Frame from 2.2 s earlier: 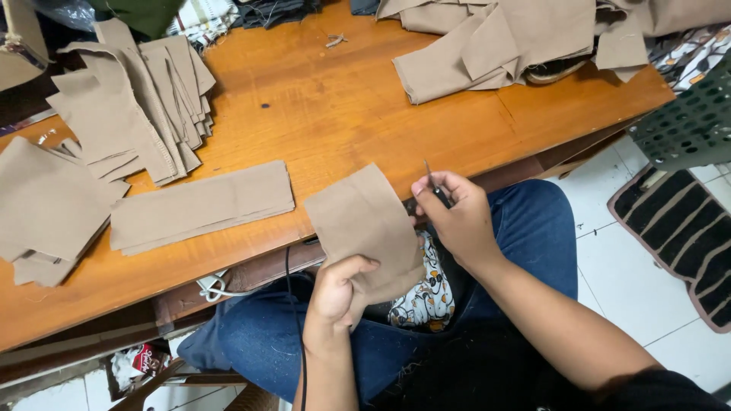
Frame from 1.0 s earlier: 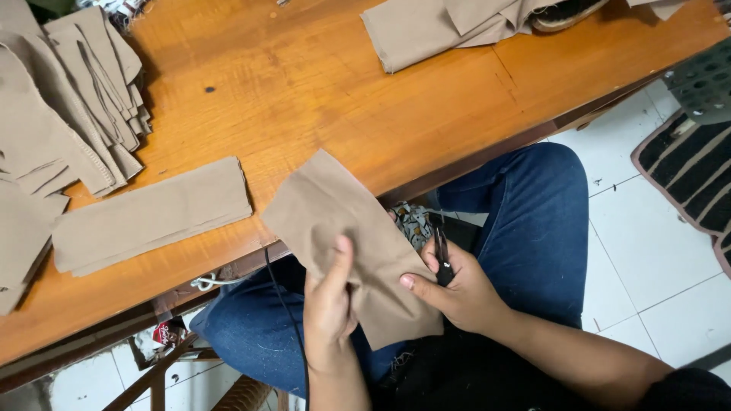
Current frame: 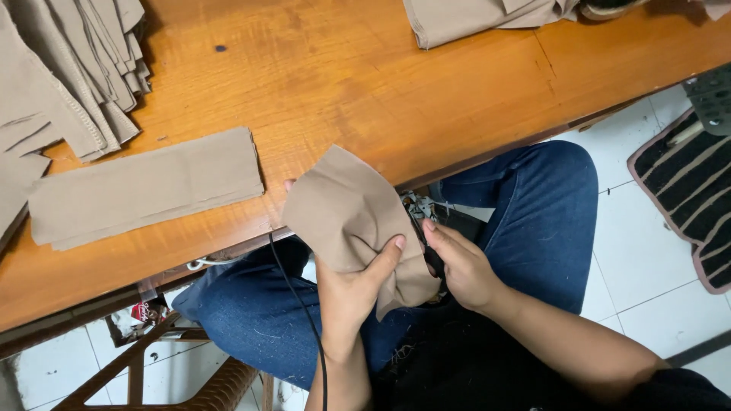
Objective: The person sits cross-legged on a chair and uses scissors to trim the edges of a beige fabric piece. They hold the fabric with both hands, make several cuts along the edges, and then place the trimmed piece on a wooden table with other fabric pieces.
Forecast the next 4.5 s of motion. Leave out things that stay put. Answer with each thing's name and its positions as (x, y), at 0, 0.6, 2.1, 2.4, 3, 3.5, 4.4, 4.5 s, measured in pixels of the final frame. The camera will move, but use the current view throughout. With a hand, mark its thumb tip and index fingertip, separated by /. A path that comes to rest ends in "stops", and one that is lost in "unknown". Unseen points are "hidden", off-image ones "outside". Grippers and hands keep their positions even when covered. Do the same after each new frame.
beige fabric piece: (360, 227) (359, 225) (365, 227) (368, 228) (374, 231) (378, 231) (375, 231) (362, 227)
black scissors: (427, 244) (425, 243) (429, 240) (429, 239) (434, 237) stops
left hand: (406, 240)/(347, 199) (406, 237)/(345, 196) (409, 240)/(347, 193) (414, 244)/(353, 195) (422, 252)/(368, 200) (425, 258)/(375, 205) (417, 259)/(382, 212) (392, 241)/(367, 206)
right hand: (429, 226)/(419, 256) (425, 225)/(391, 232) (428, 220)/(394, 224) (431, 219)/(390, 232) (436, 213)/(396, 222) (438, 203)/(395, 229) (444, 204)/(441, 250) (443, 202)/(435, 247)

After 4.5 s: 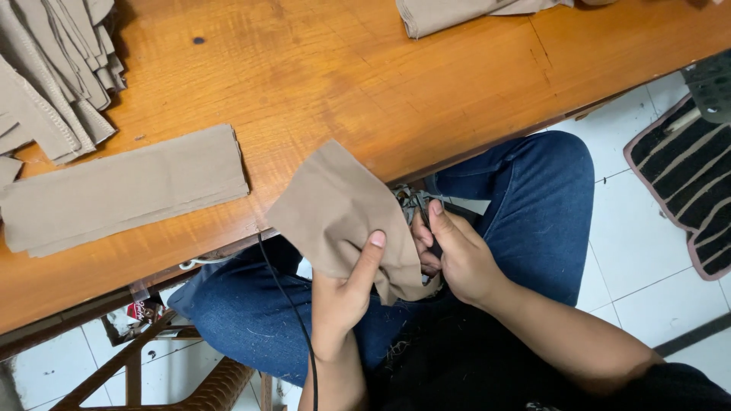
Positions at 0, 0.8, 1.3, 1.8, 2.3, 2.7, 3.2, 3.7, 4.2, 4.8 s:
beige fabric piece: (352, 226) (363, 255) (390, 258) (379, 257) (383, 252) (383, 252) (384, 250) (385, 249) (395, 250) (395, 252)
black scissors: (431, 232) (439, 252) (444, 243) (445, 266) (439, 263) (440, 261) (439, 256) (439, 257) (445, 256) (445, 254)
left hand: (383, 240)/(357, 204) (341, 248)/(322, 221) (389, 234)/(386, 212) (381, 237)/(369, 213) (404, 245)/(376, 218) (404, 243)/(378, 219) (406, 243)/(380, 217) (408, 242)/(387, 221) (418, 245)/(398, 222) (419, 246)/(402, 220)
right hand: (436, 199)/(427, 245) (424, 270)/(415, 267) (432, 264)/(424, 263) (451, 259)/(421, 259) (436, 237)/(396, 243) (436, 235)/(393, 234) (435, 232)/(394, 239) (437, 231)/(403, 258) (444, 226)/(401, 233) (444, 222)/(399, 239)

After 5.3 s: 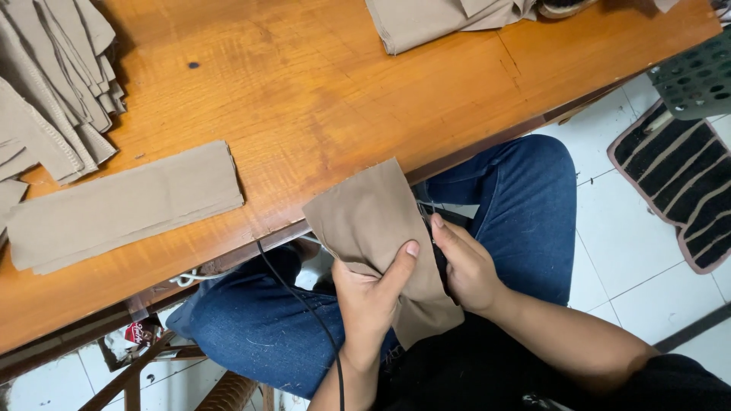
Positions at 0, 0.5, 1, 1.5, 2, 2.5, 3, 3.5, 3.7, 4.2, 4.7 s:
black scissors: (437, 250) (437, 247) (455, 220) (460, 230) (444, 249) (443, 245) stops
right hand: (435, 217)/(400, 239) (434, 216)/(409, 239) (466, 190)/(437, 224) (466, 198)/(434, 221) (443, 215)/(414, 238) (442, 211)/(411, 236) (446, 215)/(416, 236) (444, 218)/(419, 228) (444, 220)/(419, 225) (443, 228)/(426, 223) (439, 215)/(414, 238)

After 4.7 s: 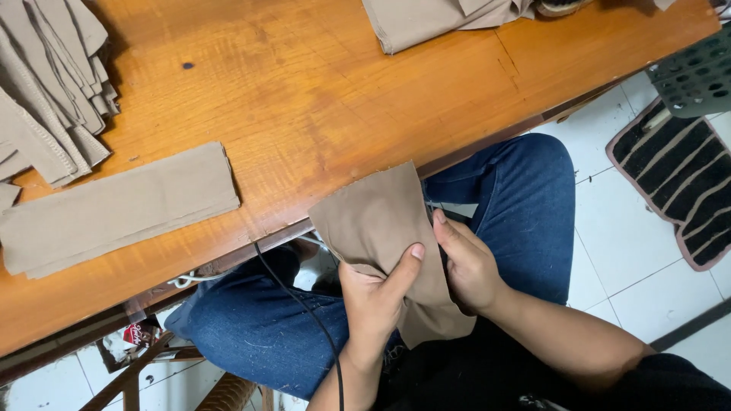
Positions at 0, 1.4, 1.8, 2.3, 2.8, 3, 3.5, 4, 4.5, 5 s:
black scissors: (440, 243) (444, 244) (444, 242) (443, 241) (446, 239) (446, 239) (445, 234) stops
right hand: (438, 215)/(413, 238) (444, 227)/(427, 224) (445, 214)/(421, 231) (442, 208)/(400, 222) (448, 208)/(424, 234) (450, 221)/(427, 226) (447, 200)/(425, 235) (451, 198)/(411, 223) (452, 203)/(438, 236) (450, 197)/(426, 235)

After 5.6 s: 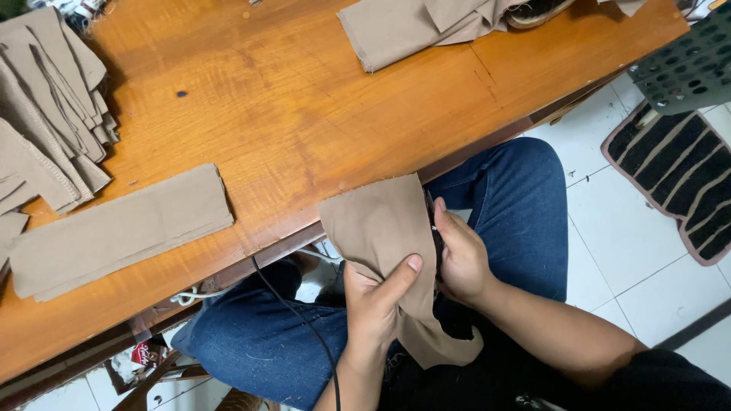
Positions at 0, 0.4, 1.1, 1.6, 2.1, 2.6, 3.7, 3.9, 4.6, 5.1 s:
beige fabric piece: (396, 261) (397, 262) (395, 259) (394, 258) (400, 259) (402, 259) (404, 261) (405, 262) (405, 261) (454, 254)
black scissors: (436, 232) (436, 227) (439, 226) (436, 230) (438, 227) (437, 225) (447, 220) (447, 220) (447, 217) (499, 244)
left hand: (415, 256)/(391, 216) (415, 256)/(387, 215) (414, 253)/(388, 220) (415, 253)/(388, 218) (418, 255)/(388, 220) (419, 255)/(389, 218) (421, 256)/(391, 216) (422, 257)/(391, 215) (421, 256)/(389, 211) (453, 271)/(449, 257)
right hand: (440, 201)/(418, 230) (441, 196)/(439, 235) (449, 192)/(425, 229) (438, 197)/(429, 246) (439, 192)/(417, 235) (440, 191)/(401, 220) (447, 186)/(441, 231) (447, 185)/(441, 231) (453, 182)/(447, 227) (504, 206)/(497, 253)

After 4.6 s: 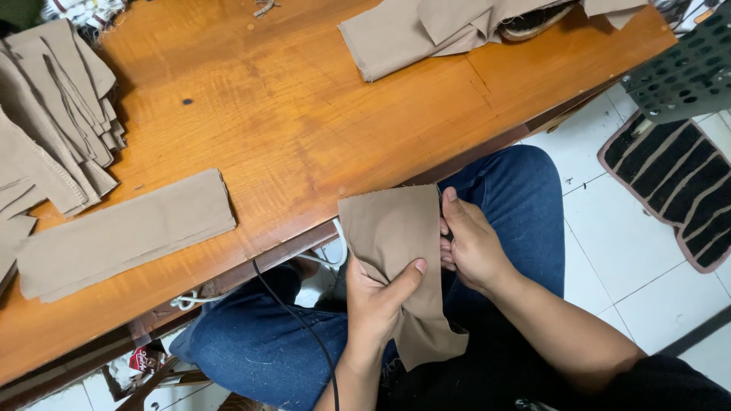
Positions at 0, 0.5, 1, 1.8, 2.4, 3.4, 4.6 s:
beige fabric piece: (404, 265) (452, 258) (445, 316) (466, 352) (462, 351) (465, 348) (450, 313)
black scissors: (445, 223) (496, 249) (530, 291) (531, 340) (519, 349) (515, 339) (559, 299)
left hand: (420, 260)/(389, 216) (451, 275)/(448, 261) (432, 290)/(429, 271) (485, 340)/(460, 299) (492, 342)/(455, 318) (493, 341)/(458, 318) (435, 303)/(445, 314)
right hand: (451, 189)/(446, 233) (500, 212)/(494, 258) (531, 255)/(521, 301) (534, 309)/(508, 343) (523, 308)/(505, 350) (523, 299)/(507, 345) (507, 307)/(512, 305)

